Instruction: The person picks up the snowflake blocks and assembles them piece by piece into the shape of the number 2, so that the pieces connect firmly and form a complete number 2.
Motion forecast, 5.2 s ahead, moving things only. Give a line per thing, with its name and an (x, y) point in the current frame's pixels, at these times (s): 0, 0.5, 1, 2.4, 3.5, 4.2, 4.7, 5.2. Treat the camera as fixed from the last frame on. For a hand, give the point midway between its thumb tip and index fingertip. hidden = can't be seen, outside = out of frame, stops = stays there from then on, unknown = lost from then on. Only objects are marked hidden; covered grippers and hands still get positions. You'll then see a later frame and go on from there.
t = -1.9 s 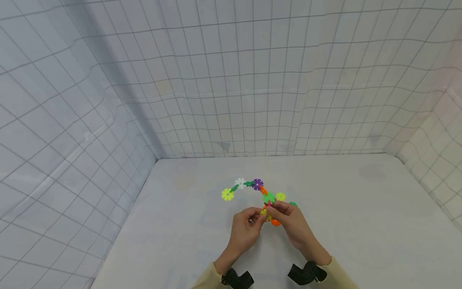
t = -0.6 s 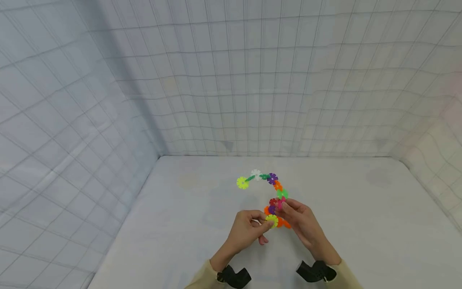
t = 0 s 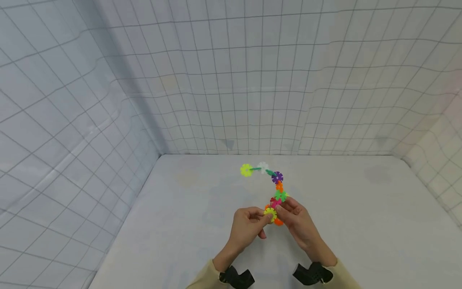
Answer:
multicolored snowflake block chain: (281, 196) (281, 197) (280, 197) (285, 185) (288, 185) (285, 188) stops
yellow snowflake block: (270, 214) (268, 213) (268, 212) (278, 201) (280, 200) (275, 203) stops
red snowflake block: hidden hidden hidden hidden (260, 220) (267, 210) stops
left hand: (265, 217) (264, 216) (265, 214) (262, 211) (255, 221) (261, 212) stops

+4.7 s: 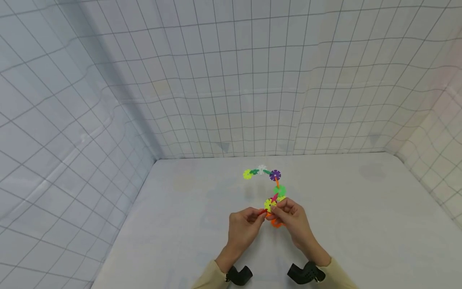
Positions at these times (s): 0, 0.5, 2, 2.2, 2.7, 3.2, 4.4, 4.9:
multicolored snowflake block chain: (280, 190) (280, 192) (279, 191) (281, 191) (291, 181) (286, 179) (281, 180) (285, 183)
yellow snowflake block: (270, 206) (270, 206) (269, 204) (271, 205) (282, 194) (282, 193) (278, 195) (277, 196)
red snowflake block: (263, 211) (264, 213) (264, 211) (265, 210) (272, 206) (280, 201) (276, 205) (273, 204)
right hand: (265, 208) (266, 209) (259, 209) (260, 209) (270, 201) (274, 200) (270, 201) (267, 203)

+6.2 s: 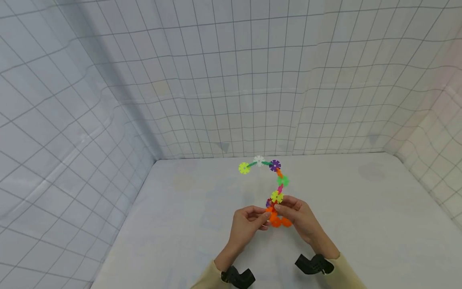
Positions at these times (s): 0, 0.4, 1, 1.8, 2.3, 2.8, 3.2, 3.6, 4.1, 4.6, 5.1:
multicolored snowflake block chain: (283, 181) (279, 179) (269, 174) (279, 169) (280, 168) (279, 170) (284, 173) stops
yellow snowflake block: (276, 197) (274, 195) (268, 191) (277, 186) (278, 184) (276, 186) stops
red snowflake block: (274, 204) (272, 203) (267, 199) (275, 195) (277, 194) (274, 195) stops
orange snowflake block: (271, 213) (269, 212) (266, 209) (273, 203) (275, 202) (271, 203) stops
right hand: (268, 204) (266, 205) (261, 211) (269, 205) (271, 203) (268, 205) (267, 207) stops

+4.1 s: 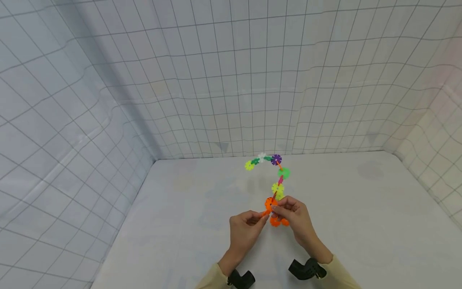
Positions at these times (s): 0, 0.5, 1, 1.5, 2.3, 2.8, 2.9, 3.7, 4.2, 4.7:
yellow snowflake block: (277, 189) (276, 190) (277, 189) (278, 188) (277, 189) (281, 188) (284, 187) (285, 183) stops
red snowflake block: (274, 197) (273, 198) (274, 197) (275, 197) (275, 197) (278, 195) (279, 194) stops
orange snowflake block: (271, 204) (270, 206) (271, 205) (271, 204) (271, 205) (273, 203) (275, 201) (278, 198) stops
orange snowflake block: (265, 214) (267, 216) (269, 215) (268, 214) (268, 214) (270, 212) (271, 210) (276, 208) stops
left hand: (259, 216) (261, 218) (263, 216) (263, 216) (262, 217) (263, 216) (264, 217) (268, 221) (266, 224) (265, 226)
right hand: (266, 208) (266, 210) (267, 209) (268, 208) (267, 208) (268, 207) (270, 206) (273, 201) stops

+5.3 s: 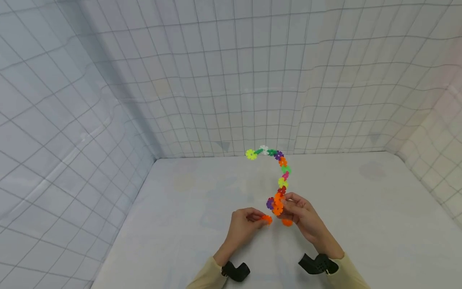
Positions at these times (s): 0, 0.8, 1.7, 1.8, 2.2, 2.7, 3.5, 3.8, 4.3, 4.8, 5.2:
multicolored snowflake block chain: (286, 169) (297, 168) (297, 172) (296, 172) (289, 171) (291, 173) (280, 168) (279, 167) (279, 167) (281, 169) (285, 172)
yellow snowflake block: (283, 183) (288, 182) (288, 185) (287, 185) (283, 186) (283, 188) (273, 181) (272, 180) (271, 180) (273, 182) (277, 185)
red snowflake block: (282, 191) (283, 191) (282, 193) (282, 193) (279, 194) (278, 195) (269, 188) (267, 187) (267, 187) (269, 189) (273, 191)
orange snowflake block: (279, 198) (278, 198) (278, 200) (278, 200) (275, 202) (274, 202) (266, 195) (264, 194) (263, 194) (265, 197) (268, 199)
orange snowflake block: (278, 209) (275, 207) (274, 208) (274, 208) (272, 210) (270, 211) (262, 203) (260, 202) (260, 202) (261, 205) (264, 206)
orange snowflake block: (266, 219) (270, 215) (270, 216) (270, 217) (269, 219) (267, 219) (259, 211) (257, 210) (256, 210) (257, 212) (259, 214)
orange snowflake block: (287, 222) (287, 222) (287, 222) (287, 222) (287, 222) (287, 222) (287, 222) (288, 220) (280, 214) (272, 211) (272, 213)
left hand: (260, 220) (260, 213) (261, 215) (261, 215) (261, 215) (260, 215) (251, 209) (249, 207) (249, 208) (250, 209) (252, 212)
right hand: (275, 201) (274, 200) (272, 203) (273, 203) (270, 205) (269, 205) (274, 208) (281, 220) (274, 215) (266, 213) (264, 214)

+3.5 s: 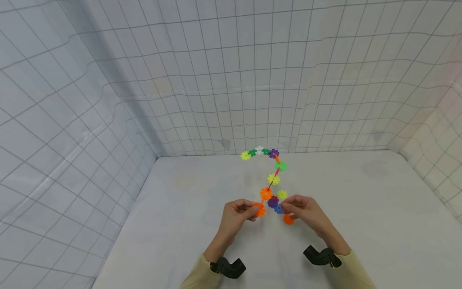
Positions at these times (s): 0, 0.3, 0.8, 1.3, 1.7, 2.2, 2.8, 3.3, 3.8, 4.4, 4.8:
multicolored snowflake block chain: (281, 166) (279, 165) (280, 165) (282, 167) (285, 170) (289, 172) (288, 171) (282, 166) (280, 167) (281, 170) (280, 171)
orange snowflake block: (259, 210) (257, 208) (257, 208) (258, 210) (260, 212) (259, 214) (259, 213) (254, 209) (252, 208) stops
orange snowflake block: (289, 219) (288, 218) (281, 212) (272, 209) (272, 211) (268, 213) (265, 211) (264, 208) (261, 206) stops
right hand: (275, 206) (281, 218) (275, 214) (267, 211) (265, 212) (263, 217) (261, 215) (269, 209) (271, 209) (274, 208) (267, 205)

